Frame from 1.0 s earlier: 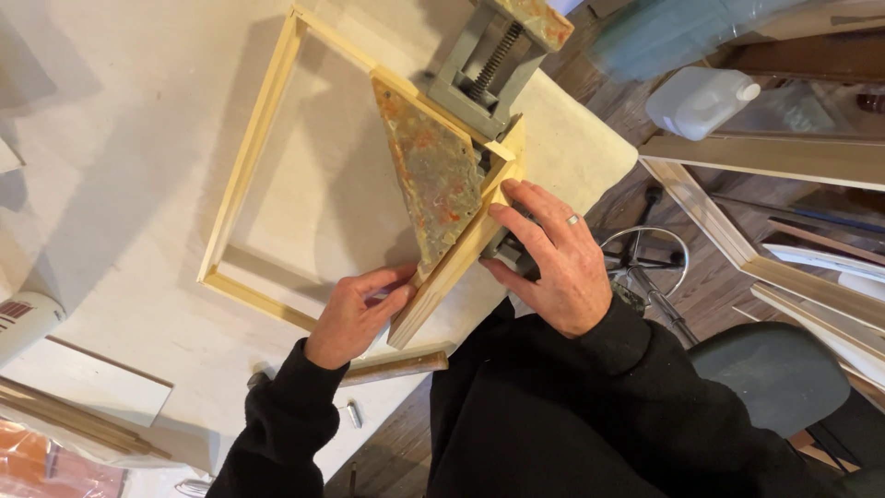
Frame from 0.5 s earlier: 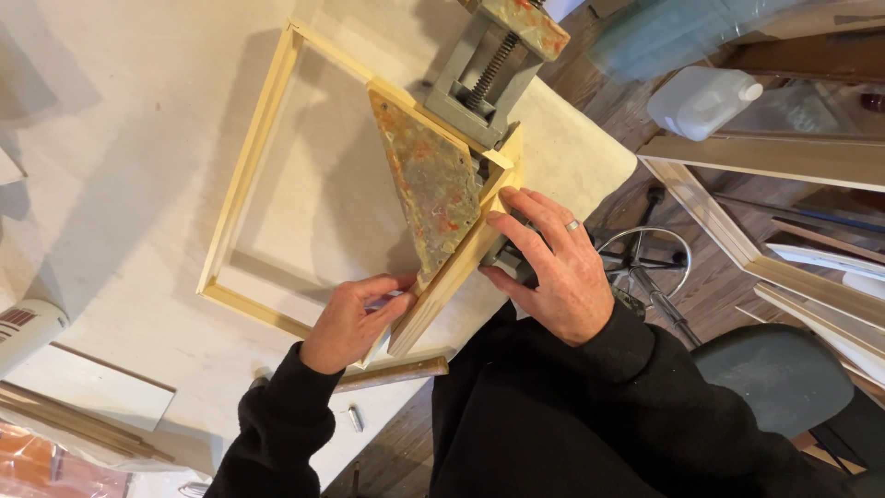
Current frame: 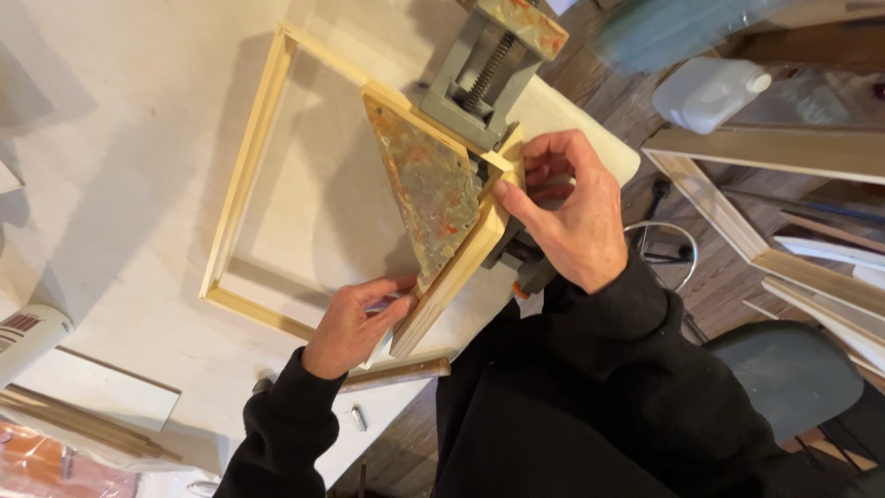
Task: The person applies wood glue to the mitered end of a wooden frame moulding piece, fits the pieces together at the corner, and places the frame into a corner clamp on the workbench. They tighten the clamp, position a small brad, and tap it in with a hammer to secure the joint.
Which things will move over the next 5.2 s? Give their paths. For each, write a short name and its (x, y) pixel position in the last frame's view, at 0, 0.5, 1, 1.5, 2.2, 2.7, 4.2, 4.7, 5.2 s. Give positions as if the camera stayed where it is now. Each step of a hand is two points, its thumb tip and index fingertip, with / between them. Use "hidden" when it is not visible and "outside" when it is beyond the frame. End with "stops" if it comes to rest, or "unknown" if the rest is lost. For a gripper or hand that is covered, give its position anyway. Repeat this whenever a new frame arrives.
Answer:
left hand: (407, 304)/(414, 285) (406, 306)/(412, 285) (410, 306)/(416, 285) (443, 311)/(448, 287) (451, 276)/(477, 245) (466, 295)/(483, 217) (467, 290)/(483, 200) (466, 290)/(482, 203) (461, 286)/(478, 199)
right hand: (498, 187)/(528, 156) (493, 189)/(512, 165) (492, 193)/(508, 172) (486, 193)/(505, 174) (489, 197)/(509, 177) (486, 201)/(506, 183) (599, 308)/(603, 283) (597, 326)/(605, 288) (588, 314)/(588, 280)

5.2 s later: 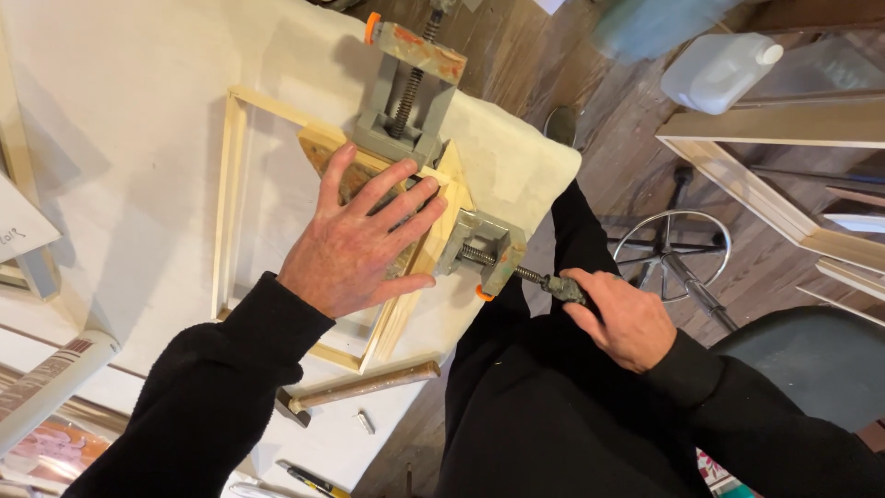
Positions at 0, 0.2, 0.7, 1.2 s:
left hand: (430, 286)/(437, 203) (432, 285)/(439, 201) (429, 280)/(433, 193) (425, 227)/(412, 167)
right hand: (569, 309)/(567, 276) (559, 307)/(564, 279) (547, 298)/(566, 289) (539, 310)/(562, 277)

